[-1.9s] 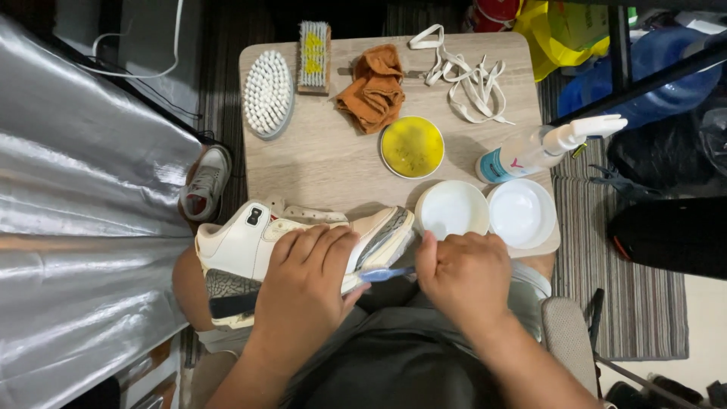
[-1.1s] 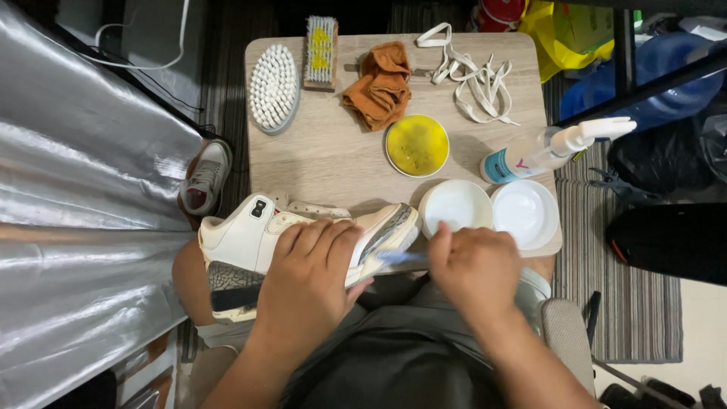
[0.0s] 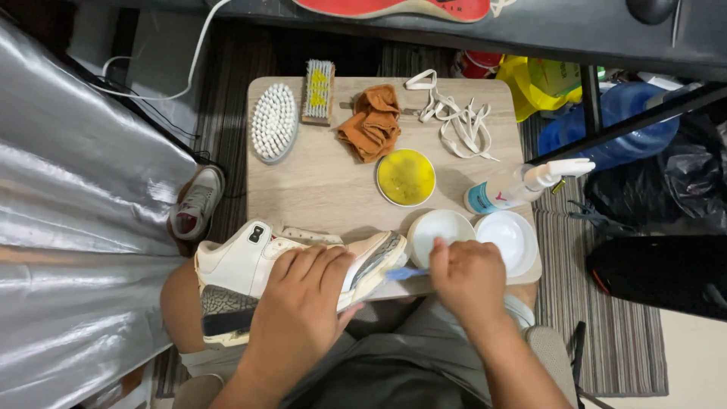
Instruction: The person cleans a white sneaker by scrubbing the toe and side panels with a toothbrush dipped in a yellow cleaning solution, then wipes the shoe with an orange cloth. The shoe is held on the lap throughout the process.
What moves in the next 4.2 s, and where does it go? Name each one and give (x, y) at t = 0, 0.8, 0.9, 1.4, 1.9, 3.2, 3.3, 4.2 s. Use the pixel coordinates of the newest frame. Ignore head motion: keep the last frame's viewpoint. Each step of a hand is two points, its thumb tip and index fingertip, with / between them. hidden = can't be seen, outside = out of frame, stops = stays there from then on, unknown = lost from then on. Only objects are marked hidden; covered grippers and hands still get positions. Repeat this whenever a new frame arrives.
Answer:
blue toothbrush: (429, 272) (409, 288) (428, 271) (434, 267) (415, 284) (427, 271) (419, 281) (439, 257)
right hand: (437, 242)/(447, 276) (417, 249)/(431, 281) (437, 240)/(446, 267) (444, 236)/(455, 271) (424, 248)/(438, 280) (440, 243)/(444, 274) (429, 250)/(439, 280) (454, 235)/(461, 265)

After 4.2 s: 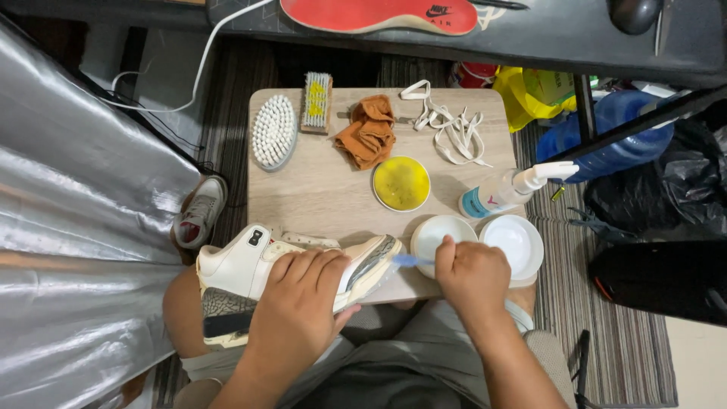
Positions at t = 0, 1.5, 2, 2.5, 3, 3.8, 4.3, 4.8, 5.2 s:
blue toothbrush: (435, 262) (423, 265) (399, 293) (428, 264) (430, 266) (421, 273) (397, 298) (411, 282) (413, 287)
right hand: (449, 241)/(457, 271) (439, 240)/(444, 270) (411, 261)/(423, 291) (443, 240)/(448, 268) (445, 243)/(450, 274) (436, 248)/(442, 276) (407, 268)/(421, 296) (425, 255)/(433, 285) (425, 259)/(434, 287)

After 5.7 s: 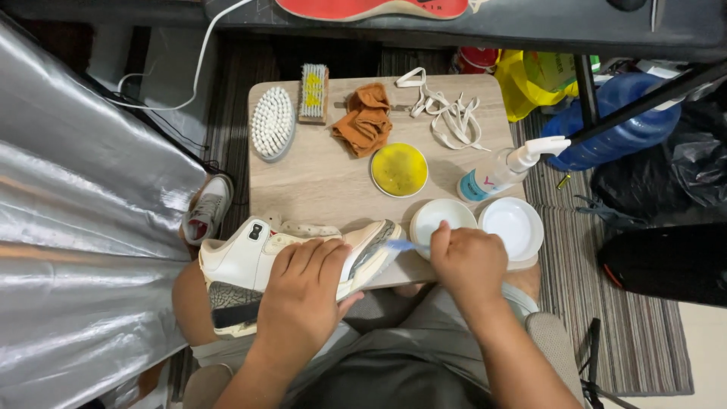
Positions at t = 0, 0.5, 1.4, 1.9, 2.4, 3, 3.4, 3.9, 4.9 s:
blue toothbrush: (432, 249) (418, 265) (394, 280) (394, 282) (506, 243) (467, 235) (470, 245) stops
orange cloth: (363, 120) (363, 120) (363, 120) (363, 120) (363, 120) (363, 120) (363, 120) (371, 114) (390, 246)
left hand: (365, 295)/(347, 249) (361, 298)/(348, 248) (359, 302)/(347, 247) (354, 302)/(348, 248) (360, 289)/(346, 246) (361, 287)/(344, 245) (355, 290)/(343, 244) (355, 294)/(344, 243) (349, 295)/(345, 247)
right hand: (445, 226)/(452, 254) (428, 235)/(442, 265) (404, 247)/(420, 276) (404, 248)/(421, 277) (511, 256)/(503, 242) (469, 246)/(471, 227) (430, 202)/(435, 185) (389, 103)/(386, 93) (400, 269)/(389, 236)

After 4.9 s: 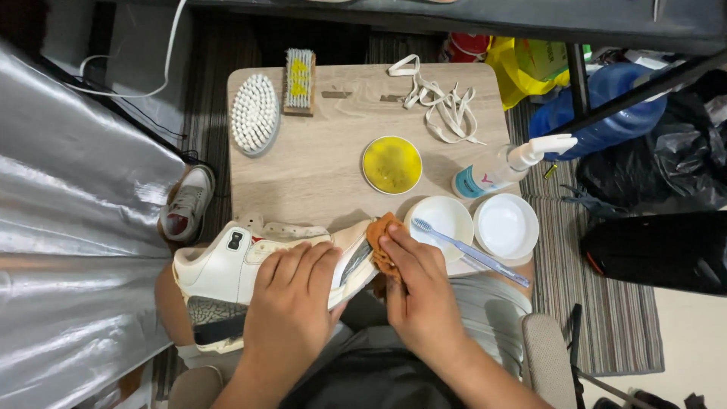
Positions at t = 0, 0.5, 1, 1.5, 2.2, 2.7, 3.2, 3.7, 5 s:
orange cloth: (385, 250) (377, 265) (470, 311) (386, 257) (371, 273) (385, 257) (375, 309) (366, 302) (395, 283)
left hand: (342, 300)/(337, 251) (351, 294)/(337, 251) (342, 300)/(338, 255) (338, 305)/(337, 253) (334, 307)/(337, 250) (338, 306)/(336, 252) (322, 303)/(336, 254) (344, 284)/(334, 246) (338, 293)/(333, 245)
right hand: (395, 273)/(384, 239) (376, 294)/(366, 264) (495, 289)/(481, 267) (393, 269)/(389, 229) (364, 297)/(353, 270) (383, 276)/(370, 252) (377, 338)/(362, 320) (374, 301)/(361, 283) (402, 272)/(390, 251)

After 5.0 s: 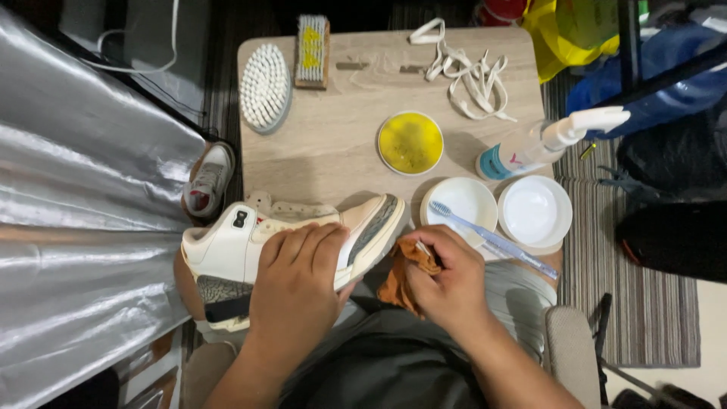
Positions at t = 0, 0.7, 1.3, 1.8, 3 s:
right hand: (417, 260)/(405, 238) (405, 251)/(402, 230) (410, 260)/(399, 239) (407, 263)/(397, 244) (399, 273)/(392, 252)

